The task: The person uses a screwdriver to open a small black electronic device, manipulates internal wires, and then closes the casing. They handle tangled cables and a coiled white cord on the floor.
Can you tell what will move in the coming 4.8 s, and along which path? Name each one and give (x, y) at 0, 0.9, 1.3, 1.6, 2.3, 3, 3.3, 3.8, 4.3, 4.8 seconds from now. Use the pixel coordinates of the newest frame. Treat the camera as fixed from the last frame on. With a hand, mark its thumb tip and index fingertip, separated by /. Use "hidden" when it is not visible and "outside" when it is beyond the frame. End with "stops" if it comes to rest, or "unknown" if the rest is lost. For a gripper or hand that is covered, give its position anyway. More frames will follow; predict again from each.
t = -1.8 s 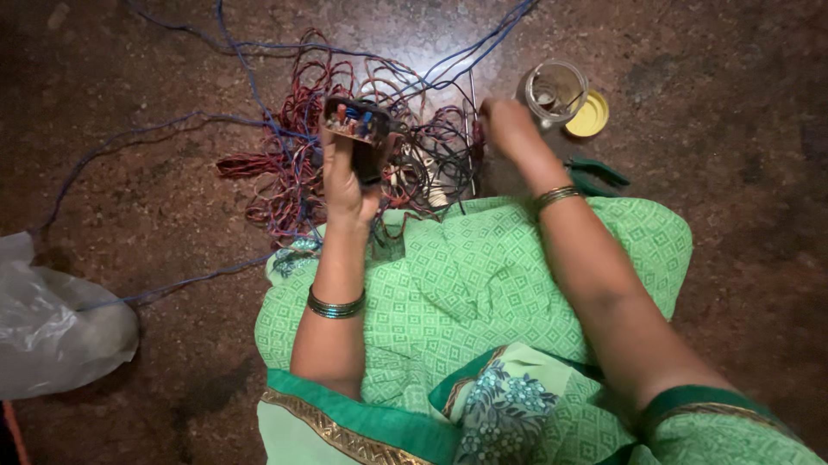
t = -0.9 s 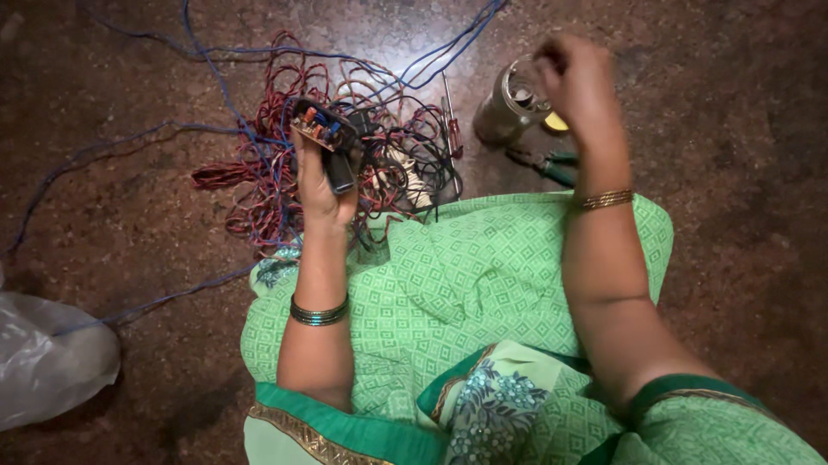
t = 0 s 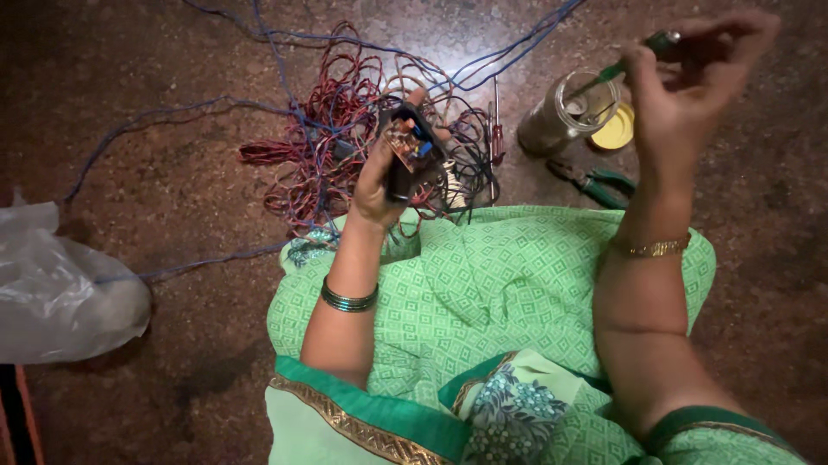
black power adapter with exposed circuit board: (411, 147) (427, 149) (427, 148) (428, 147) (429, 145) (410, 140) (408, 141) (415, 144) (411, 136) (418, 133)
green-handled screwdriver: (630, 62) (491, 131) (488, 138) (481, 140) (486, 141) (506, 155) (493, 155) (480, 169) (494, 156) (565, 134)
left hand: (383, 140)/(417, 97) (413, 142)/(427, 106) (414, 143)/(427, 105) (414, 143)/(427, 108) (415, 141)/(426, 106) (384, 133)/(410, 95) (387, 134)/(412, 97) (394, 137)/(418, 100) (384, 132)/(415, 94) (411, 128)/(401, 91)
right hand: (636, 53)/(697, 21) (515, 137)/(528, 120) (491, 155)/(516, 127) (478, 158)/(497, 128) (483, 154)/(500, 133) (501, 171)/(530, 141) (493, 165)/(511, 149) (475, 179)/(494, 167) (490, 174)/(516, 142) (536, 124)/(548, 112)

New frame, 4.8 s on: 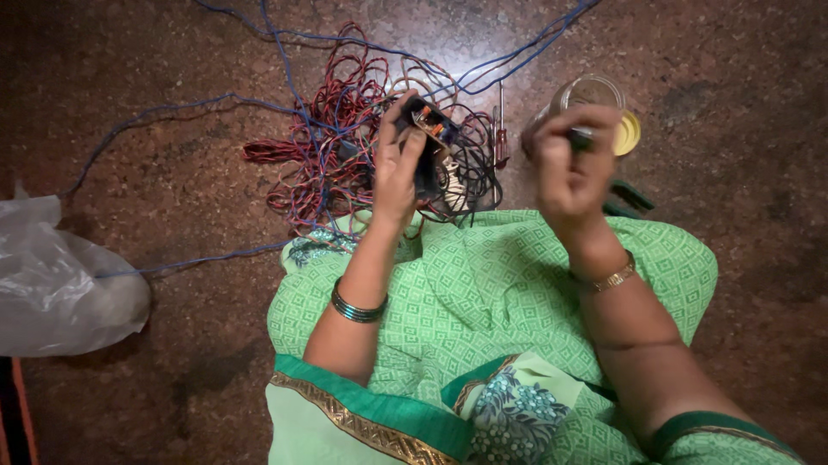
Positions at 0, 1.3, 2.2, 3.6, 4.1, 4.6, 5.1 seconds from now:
black power adapter with exposed circuit board: (427, 133) (442, 136) (445, 135) (445, 139) (444, 139) (445, 140) (437, 136)
green-handled screwdriver: (578, 138) (518, 142) (515, 152) (493, 165) (488, 163) (501, 162) (502, 162)
left hand: (420, 128)/(411, 90) (432, 140)/(432, 104) (431, 142)/(434, 104) (438, 145)/(434, 104) (436, 146)/(433, 105) (436, 148)/(433, 106) (429, 144)/(423, 104)
right hand: (550, 127)/(562, 115) (488, 131)/(490, 132) (493, 129)/(492, 131) (490, 172)/(505, 157) (475, 188)/(499, 154) (487, 177)/(513, 148) (487, 178)/(515, 149)

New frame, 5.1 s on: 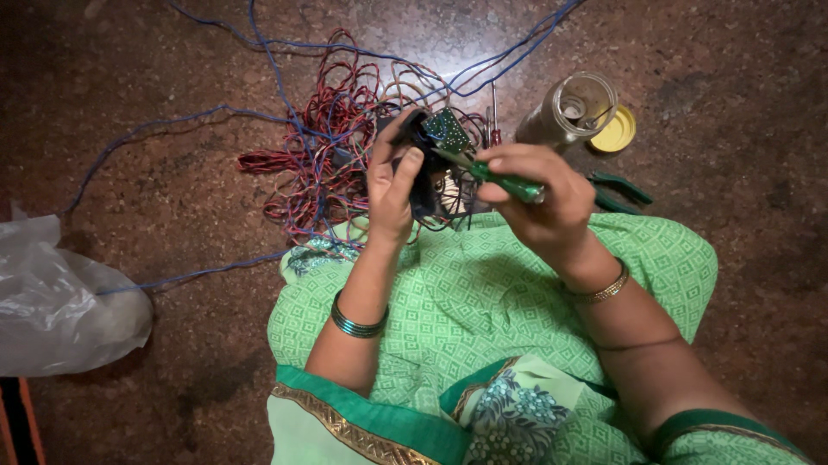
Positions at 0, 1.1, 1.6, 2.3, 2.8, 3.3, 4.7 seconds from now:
green-handled screwdriver: (488, 174) (463, 182) (471, 176) (476, 166) (477, 169) (476, 171) (482, 171)
right hand: (473, 190)/(500, 161) (452, 199)/(467, 176) (458, 198)/(481, 169) (479, 183)/(483, 162) (481, 190)/(484, 165) (474, 189)/(478, 170) (470, 188)/(492, 157)

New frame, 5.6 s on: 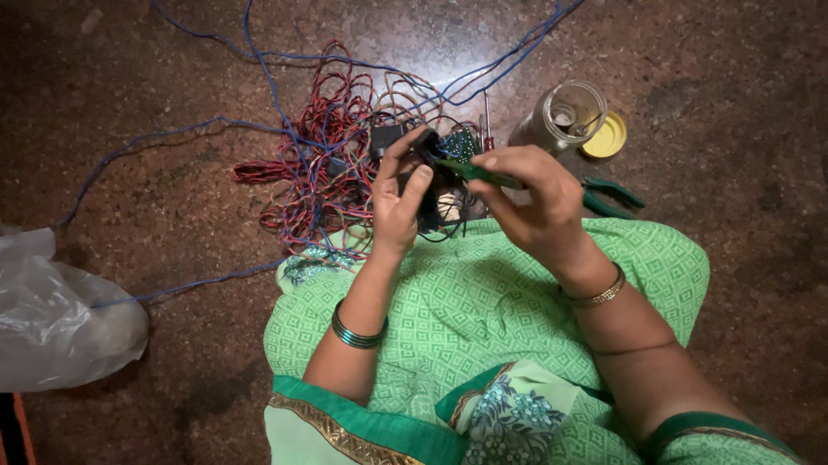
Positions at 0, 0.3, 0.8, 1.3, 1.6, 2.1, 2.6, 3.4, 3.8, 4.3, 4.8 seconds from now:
green-handled screwdriver: (480, 173) (478, 178) (470, 175) (465, 173) (470, 182) (496, 184) (494, 183) (483, 186) (466, 186) stops
right hand: (469, 184)/(491, 158) (465, 195)/(491, 166) (467, 189)/(486, 177) (477, 193)/(475, 183) (461, 202)/(479, 174) (487, 201)/(525, 178) (485, 192)/(516, 179) (473, 194)/(496, 178) (463, 201)/(469, 182) (458, 201)/(477, 176) (465, 198)/(473, 178)

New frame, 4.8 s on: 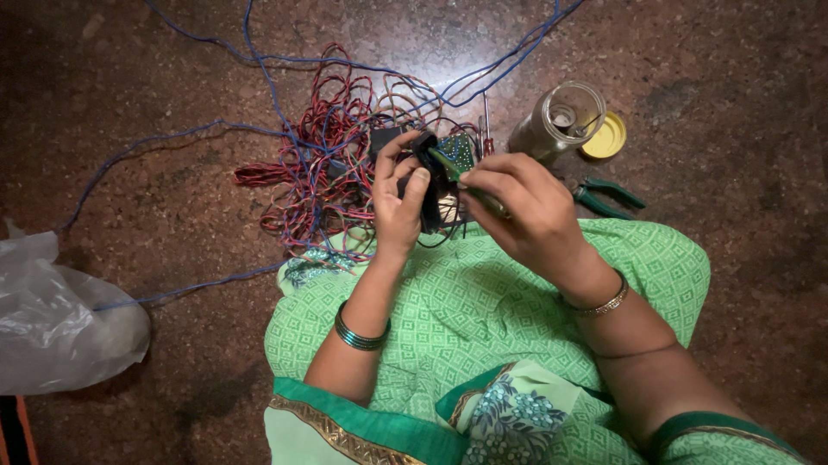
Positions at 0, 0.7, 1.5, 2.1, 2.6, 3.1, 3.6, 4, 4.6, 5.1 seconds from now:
black power adapter with exposed circuit board: (431, 167) (433, 168) (432, 169) (435, 173) (433, 174) (433, 174) (429, 170) (423, 164) (474, 211) (476, 207)
green-handled screwdriver: (470, 185) (472, 184) (465, 191) (470, 188) (468, 189) (472, 187) (465, 188) (505, 173) (542, 239) (521, 230)
left hand: (423, 173)/(412, 135) (425, 175)/(413, 136) (424, 175)/(416, 138) (428, 176)/(419, 140) (427, 175)/(417, 138) (427, 177)/(416, 140) (423, 174)/(411, 138) (413, 167)/(402, 132) (461, 217)/(467, 176) (464, 213)/(465, 175)
right hand: (464, 198)/(472, 178) (458, 201)/(478, 173) (465, 210)/(464, 182) (463, 201)/(474, 180) (468, 206)/(471, 185) (459, 205)/(479, 178) (461, 208)/(473, 186) (504, 186)/(515, 163) (537, 241)/(554, 231) (508, 238)/(527, 224)

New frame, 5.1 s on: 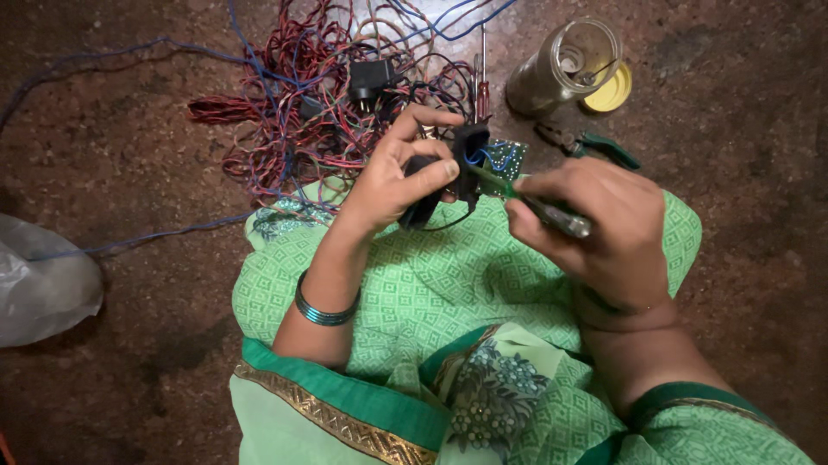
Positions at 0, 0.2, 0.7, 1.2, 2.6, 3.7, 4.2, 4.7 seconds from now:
black power adapter with exposed circuit board: (467, 163) (466, 159) (459, 152) (438, 128) (410, 112) (413, 107) (417, 113) (419, 110)
green-handled screwdriver: (521, 196) (513, 193) (505, 186) (570, 106) (508, 141) (493, 111) (469, 148) (464, 152)
left hand: (454, 169)/(456, 123) (453, 165)/(451, 121) (446, 159)/(444, 113) (424, 136)/(417, 90) (392, 112)/(390, 70) (401, 109)/(399, 61) (408, 114)/(405, 64) (426, 127)/(409, 71)
right hand: (505, 205)/(529, 190) (488, 204)/(528, 185) (486, 200)/(514, 175) (533, 99)/(536, 91) (467, 125)/(473, 102) (448, 104)/(450, 87) (432, 141)/(437, 91) (430, 144)/(432, 95)

